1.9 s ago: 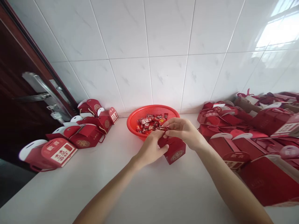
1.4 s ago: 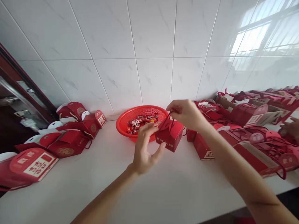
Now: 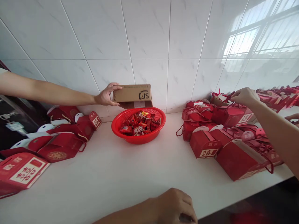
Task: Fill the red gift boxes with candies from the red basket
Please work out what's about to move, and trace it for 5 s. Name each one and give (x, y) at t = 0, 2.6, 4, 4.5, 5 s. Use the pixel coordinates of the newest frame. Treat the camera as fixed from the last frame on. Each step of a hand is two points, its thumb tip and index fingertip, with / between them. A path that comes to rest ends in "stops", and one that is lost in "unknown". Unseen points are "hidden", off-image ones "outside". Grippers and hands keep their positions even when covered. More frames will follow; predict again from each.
red gift box with white interior: (62, 147) hidden (153, 155) (151, 161) (152, 162)
right hand: (230, 96)/(230, 100) (155, 162)/(157, 168) (166, 147)/(173, 157) (164, 147)/(170, 158) (164, 147)/(167, 160)

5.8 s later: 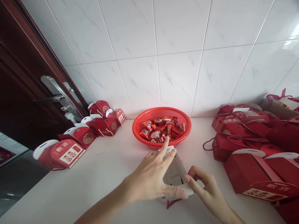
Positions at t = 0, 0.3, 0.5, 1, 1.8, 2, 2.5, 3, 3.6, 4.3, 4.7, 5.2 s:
left hand: (189, 200)/(174, 150) (173, 160)/(172, 146) (161, 130)/(162, 128) (163, 129)/(170, 122) (160, 119)/(163, 117) (158, 118)/(163, 115) (154, 116)/(159, 112) (156, 118)/(160, 119) (163, 135)/(163, 135) (163, 138)/(165, 130) (167, 133)/(166, 129) (173, 124)/(170, 124)
right hand: (184, 174)/(192, 188) (184, 175)/(192, 188) (188, 171)/(194, 187) (189, 173)/(192, 188) (190, 171)/(194, 186) (190, 171)/(194, 187) (190, 171)/(195, 186) (190, 171)/(195, 186) (190, 174)/(194, 189) stops

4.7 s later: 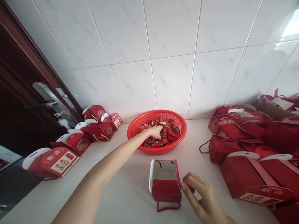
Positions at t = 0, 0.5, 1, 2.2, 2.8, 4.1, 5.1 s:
left hand: (163, 137)/(162, 133) (169, 127)/(166, 127) (169, 123)/(166, 125) (163, 138)/(162, 137) (160, 132)/(158, 131) (159, 132)/(162, 132) (160, 145)/(164, 139)

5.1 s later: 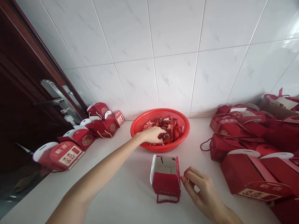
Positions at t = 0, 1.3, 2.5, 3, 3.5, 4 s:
red and white candy packets: (188, 174) (205, 150) (196, 157) stops
left hand: (162, 142)/(166, 136) (205, 169)/(196, 166) (152, 133)/(156, 129) (154, 145)/(152, 141) (152, 137)/(157, 135) (160, 132)/(163, 129)
right hand: (184, 176)/(188, 190) (203, 157)/(198, 155) (197, 157)/(193, 167) (195, 158)/(192, 167) (195, 158)/(192, 169) (195, 157)/(192, 166)

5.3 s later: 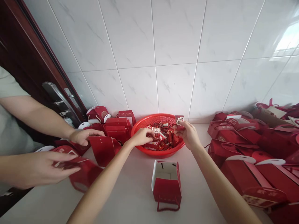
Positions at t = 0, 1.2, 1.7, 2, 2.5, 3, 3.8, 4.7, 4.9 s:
red and white candy packets: (180, 121) (170, 122) (172, 121) (178, 118) (180, 119) (182, 118) (181, 118) (178, 118) (177, 119)
left hand: (152, 140)/(155, 139) (154, 139)/(159, 134) (148, 133)/(150, 135) (165, 135)/(168, 133) (157, 145)/(156, 143) (172, 140)/(171, 142) unknown
right hand: (178, 122)/(179, 124) (168, 124)/(169, 126) (171, 122)/(171, 124) (176, 120)/(176, 122) (178, 120)/(179, 122) (179, 119)/(181, 122) (179, 120)/(180, 122) (176, 120)/(176, 122) (175, 121)/(176, 122)

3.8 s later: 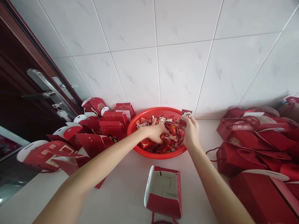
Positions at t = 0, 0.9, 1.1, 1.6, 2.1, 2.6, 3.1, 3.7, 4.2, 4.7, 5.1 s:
right hand: (183, 117)/(184, 120) (180, 118)/(180, 120) (179, 118)/(180, 120) (179, 118)/(180, 120) (179, 118)/(179, 120) (179, 118)/(179, 121) (179, 118)/(179, 120) (179, 118)/(179, 120) (177, 118)/(178, 121) stops

